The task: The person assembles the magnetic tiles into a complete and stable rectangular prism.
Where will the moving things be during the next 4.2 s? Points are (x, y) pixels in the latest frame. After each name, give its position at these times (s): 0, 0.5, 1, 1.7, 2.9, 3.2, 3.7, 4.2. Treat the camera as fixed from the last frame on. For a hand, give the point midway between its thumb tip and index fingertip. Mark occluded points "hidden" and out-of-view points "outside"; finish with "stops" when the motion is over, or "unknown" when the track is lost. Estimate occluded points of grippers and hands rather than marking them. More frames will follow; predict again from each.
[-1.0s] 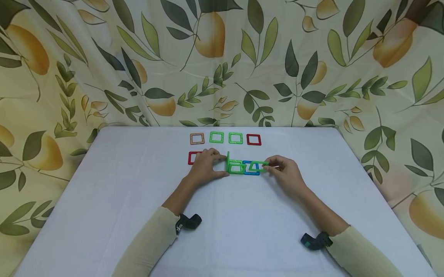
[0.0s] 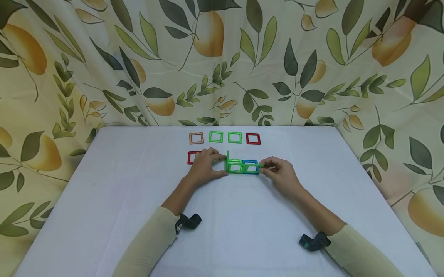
green square magnetic tile: (253, 168) (253, 169) (251, 173) (240, 180) (228, 184) stops
green and blue magnetic tile structure: (240, 165) (242, 166) (241, 166) (237, 170) (234, 173) stops
right hand: (267, 168) (263, 171) (259, 177) (249, 185) (259, 159) (264, 149) (267, 141) (266, 138)

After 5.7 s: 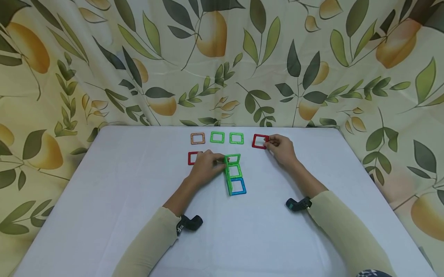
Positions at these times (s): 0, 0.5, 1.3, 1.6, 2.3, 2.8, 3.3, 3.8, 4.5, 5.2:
red square magnetic tile: (260, 142) (260, 144) (255, 153) (251, 159) (248, 164) (245, 165) stops
right hand: (274, 142) (271, 145) (265, 158) (261, 165) (257, 171) (254, 173) (250, 173) (249, 173) (253, 171) (255, 158)

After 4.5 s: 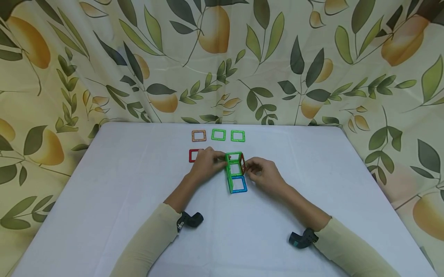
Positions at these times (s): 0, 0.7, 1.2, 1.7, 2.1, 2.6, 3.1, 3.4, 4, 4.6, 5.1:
green square magnetic tile: (238, 135) (238, 135) (238, 135) (238, 135) (238, 135) (238, 136) (244, 137) (246, 138) (249, 139) (252, 142) (251, 146)
right hand: (254, 170) (257, 156) (258, 148) (256, 141) (252, 137) (250, 135) (256, 138) (258, 138) (262, 140) (263, 145) (262, 149)

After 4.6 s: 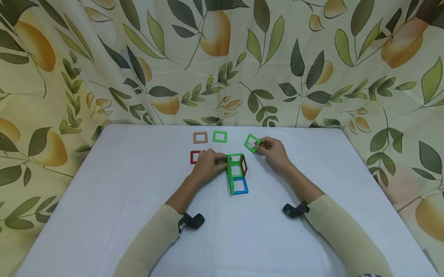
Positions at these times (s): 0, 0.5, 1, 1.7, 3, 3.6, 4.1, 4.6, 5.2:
green square magnetic tile: (253, 144) (252, 148) (253, 153) (255, 165) (253, 181) (249, 184) (248, 184) stops
right hand: (264, 146) (263, 151) (262, 159) (265, 171) (262, 188) (259, 190) (258, 190) (257, 183) (255, 184)

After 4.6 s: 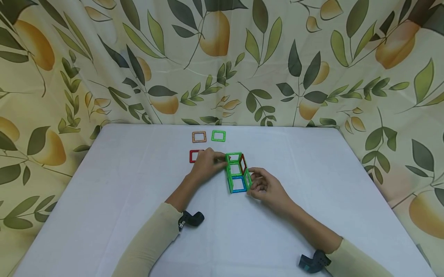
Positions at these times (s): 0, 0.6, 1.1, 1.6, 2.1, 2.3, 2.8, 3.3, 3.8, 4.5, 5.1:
green and blue magnetic tile structure: (237, 172) (237, 172) (237, 172) (237, 172) (239, 174) (239, 176) (240, 178) (240, 177) (241, 176) (242, 171) (244, 164)
red square magnetic tile: (195, 156) (195, 156) (195, 156) (195, 156) (195, 156) (198, 156) (199, 159) (200, 158) (201, 156) (203, 155) (210, 158)
left hand: (235, 160) (235, 160) (234, 160) (233, 156) (218, 150) (213, 156) (209, 159) (210, 159) (211, 158) (213, 157) (220, 159)
right hand: (256, 182) (254, 183) (261, 174) (255, 160) (260, 164) (260, 169) (258, 170) (257, 172) (258, 173) (260, 173) (262, 167)

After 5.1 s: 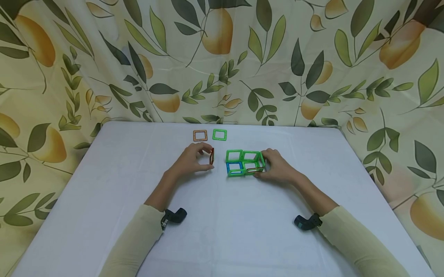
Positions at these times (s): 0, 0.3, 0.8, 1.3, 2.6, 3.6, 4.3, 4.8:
red square magnetic tile: (212, 157) (216, 159) (221, 162) stops
left hand: (221, 158) (225, 160) (231, 163) (231, 164) (234, 164) (235, 164) (231, 164) (216, 152)
right hand: (263, 167) (263, 167) (263, 167) (258, 162) (255, 159) (264, 168) stops

